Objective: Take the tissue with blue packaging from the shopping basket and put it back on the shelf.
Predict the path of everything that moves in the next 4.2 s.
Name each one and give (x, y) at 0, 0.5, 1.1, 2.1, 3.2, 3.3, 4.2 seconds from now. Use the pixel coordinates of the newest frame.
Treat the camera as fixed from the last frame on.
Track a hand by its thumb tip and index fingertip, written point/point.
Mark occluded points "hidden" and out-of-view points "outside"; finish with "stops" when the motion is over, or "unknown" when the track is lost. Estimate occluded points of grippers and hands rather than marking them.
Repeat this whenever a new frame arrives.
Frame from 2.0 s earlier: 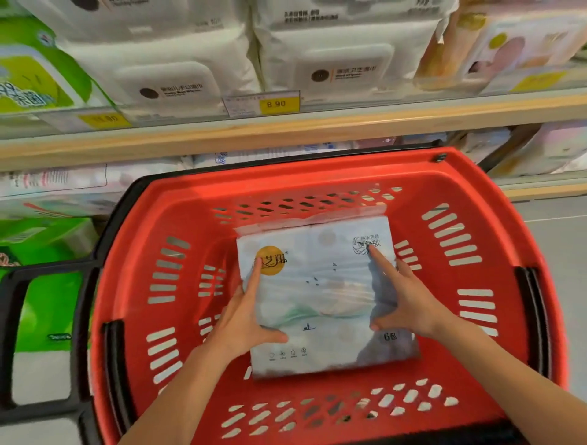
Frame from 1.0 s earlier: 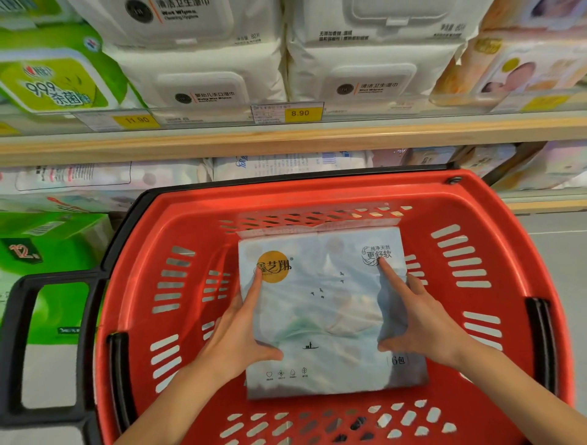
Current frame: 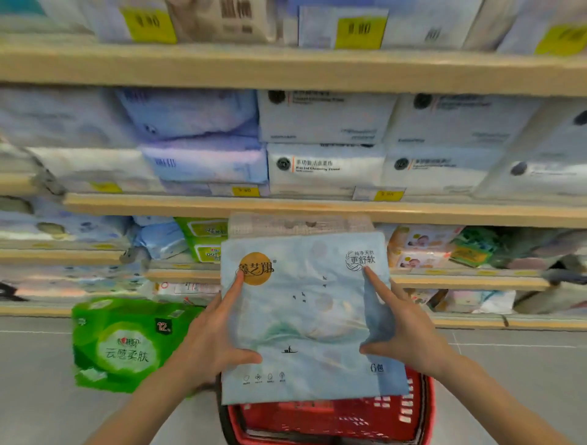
light blue tissue pack: (309, 317) outside hidden hidden hidden hidden hidden

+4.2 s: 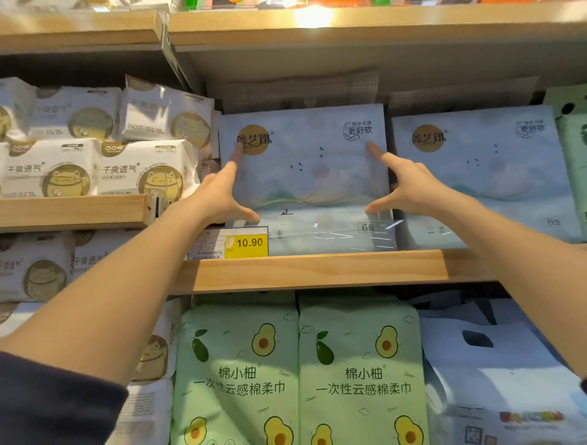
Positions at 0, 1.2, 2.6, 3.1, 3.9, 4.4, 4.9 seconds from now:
light blue tissue pack: (305, 179) (309, 183) (310, 177) (312, 184) (312, 185) (317, 188) (317, 188)
left hand: (262, 215)/(236, 140) (265, 216)/(240, 144) (268, 221)/(237, 136) (267, 221)/(243, 156) (269, 217)/(243, 162) (265, 184)/(243, 157) (256, 188)/(235, 159)
right hand: (365, 206)/(372, 138) (365, 209)/(368, 144) (368, 212)/(380, 139) (365, 211)/(374, 151) (365, 208)/(376, 148) (374, 192)/(384, 152) (424, 194)/(425, 154)

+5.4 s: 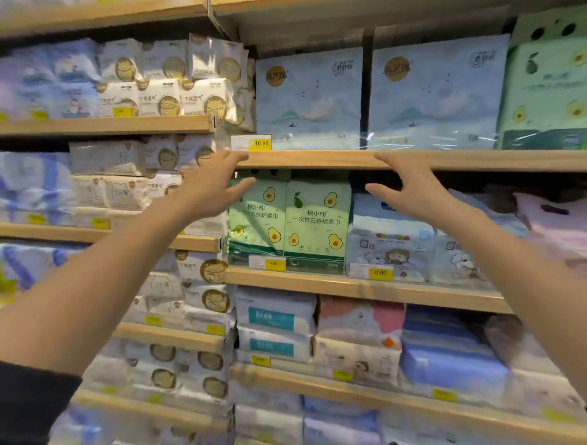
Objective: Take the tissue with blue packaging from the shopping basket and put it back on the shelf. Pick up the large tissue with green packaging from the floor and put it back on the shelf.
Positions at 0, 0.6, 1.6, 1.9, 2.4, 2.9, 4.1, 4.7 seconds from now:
left hand: (256, 178)/(249, 152) (152, 374)/(161, 326) outside outside outside outside outside outside
right hand: (368, 184)/(374, 150) (282, 386)/(286, 333) outside outside outside outside outside outside

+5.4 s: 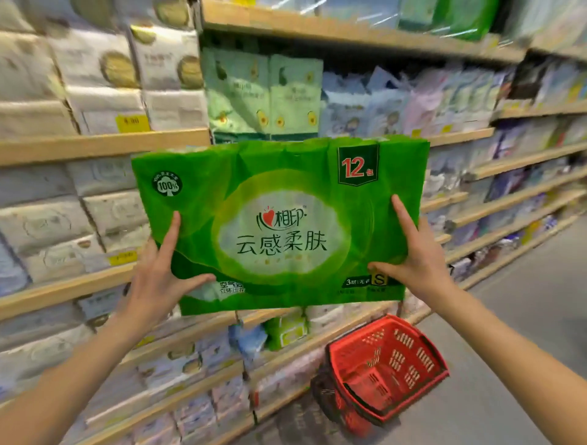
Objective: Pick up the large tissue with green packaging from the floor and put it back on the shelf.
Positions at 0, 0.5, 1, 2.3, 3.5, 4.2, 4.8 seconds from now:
large green tissue pack: (284, 229) (498, 147) outside outside outside outside outside
left hand: (215, 279)/(178, 212) (387, 194)/(371, 113) (560, 149)/(562, 68) (571, 67)/outside outside (475, 21)/outside outside
right hand: (368, 265)/(394, 193) outside outside outside (549, 10)/outside (513, 30)/outside outside

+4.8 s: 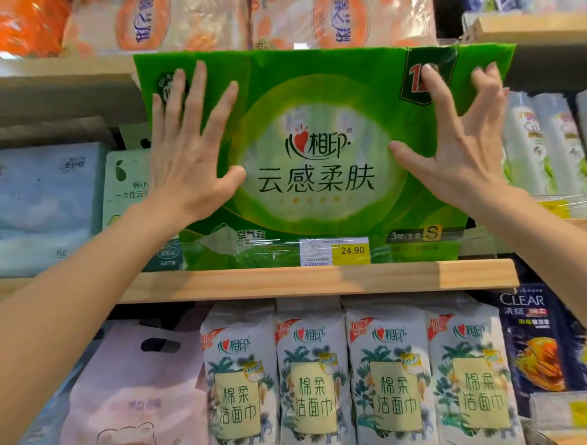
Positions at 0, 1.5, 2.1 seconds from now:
large green tissue pack: (319, 161) (320, 180) (319, 176)
left hand: (242, 162)/(226, 81) (276, 166)/(260, 120) (255, 167)/(242, 127)
right hand: (393, 140)/(425, 72) (363, 160)/(380, 118) (377, 176)/(392, 136)

